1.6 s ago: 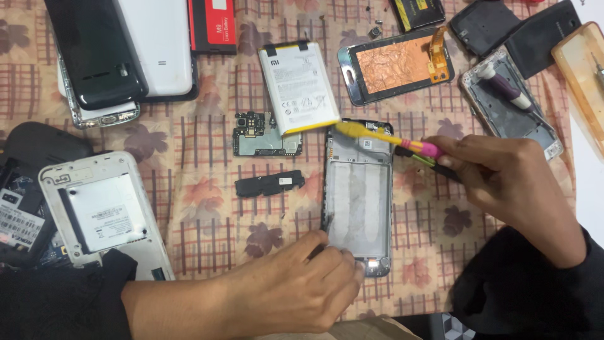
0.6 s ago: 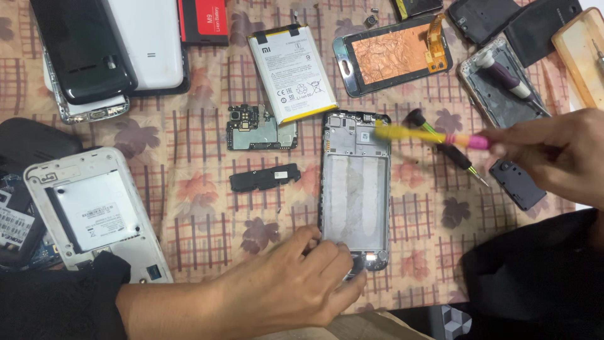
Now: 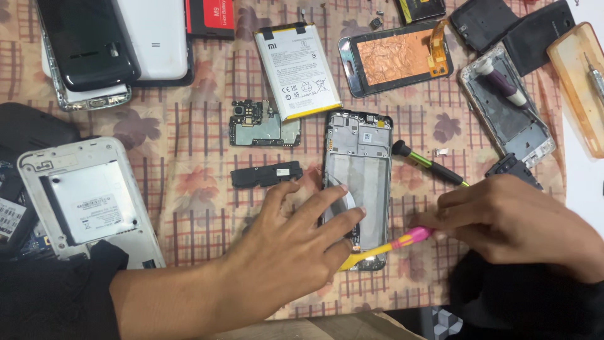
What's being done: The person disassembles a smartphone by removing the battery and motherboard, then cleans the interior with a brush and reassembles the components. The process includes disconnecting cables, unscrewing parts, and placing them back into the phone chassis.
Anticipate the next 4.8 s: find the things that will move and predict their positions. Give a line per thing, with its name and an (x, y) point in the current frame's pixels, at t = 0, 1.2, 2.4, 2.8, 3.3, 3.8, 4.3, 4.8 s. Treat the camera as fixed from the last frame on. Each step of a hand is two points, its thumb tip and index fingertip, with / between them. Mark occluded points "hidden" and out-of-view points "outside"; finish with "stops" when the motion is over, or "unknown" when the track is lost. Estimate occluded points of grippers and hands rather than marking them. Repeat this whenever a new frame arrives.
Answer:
yellow and pink toothbrush: (413, 236) (363, 276) (433, 237) (452, 229) (473, 114) (462, 120) stops
small charging port circuit board: hidden (354, 263) (445, 185) (445, 185) (445, 185) (453, 184) (448, 179) (415, 216)
left hand: (318, 265)/(336, 244) (325, 280)/(340, 246) (318, 261)/(336, 243) (315, 260)/(338, 242) (317, 266)/(340, 242) (320, 274)/(337, 242) (323, 276)/(336, 243) (321, 268)/(339, 242)
right hand: (459, 227)/(429, 223) (365, 271)/(374, 249) (445, 242)/(427, 225) (459, 242)/(446, 230) (485, 128)/(494, 112) (447, 203)/(452, 181) (452, 193)/(453, 170) (415, 265)/(403, 248)

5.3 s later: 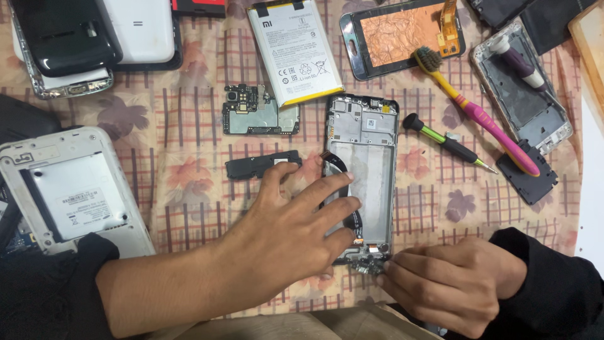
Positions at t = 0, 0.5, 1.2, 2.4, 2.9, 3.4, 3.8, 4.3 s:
small charging port circuit board: (369, 265) (359, 256) (362, 258) (355, 256) (364, 257) (355, 253) (359, 252) (360, 253)
black flex ribbon cable: (344, 190) (344, 189) (346, 187) (343, 190) (360, 188) (354, 184) stops
left hand: (325, 266)/(335, 238) (326, 266)/(336, 238) (326, 264)/(337, 239) (317, 257)/(333, 237) (330, 261)/(345, 242) (348, 279)/(345, 257) (344, 269)/(350, 257) (340, 268)/(345, 260)
right hand: (403, 267)/(389, 270) (393, 269)/(384, 258) (406, 275)/(385, 255) (390, 266)/(379, 248) (391, 271)/(380, 250) (396, 268)/(385, 247) (395, 261)/(381, 242) (380, 255)/(384, 244)

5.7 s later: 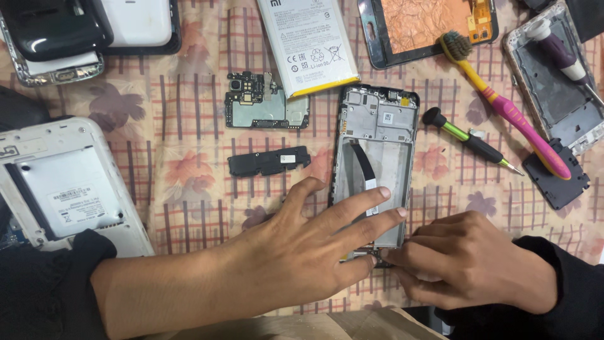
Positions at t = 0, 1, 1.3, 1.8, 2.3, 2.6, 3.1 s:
left hand: (351, 265)/(346, 257) (356, 267)/(342, 257) (356, 272)/(345, 257) (350, 260)/(344, 254) (328, 275)/(369, 256) (331, 278)/(369, 256) (327, 274)/(370, 253)
right hand: (407, 273)/(396, 253) (392, 259)/(393, 246) (396, 258)/(390, 244) (402, 286)/(390, 248) (405, 276)/(391, 252) (404, 274)/(394, 253) (396, 274)/(390, 258)

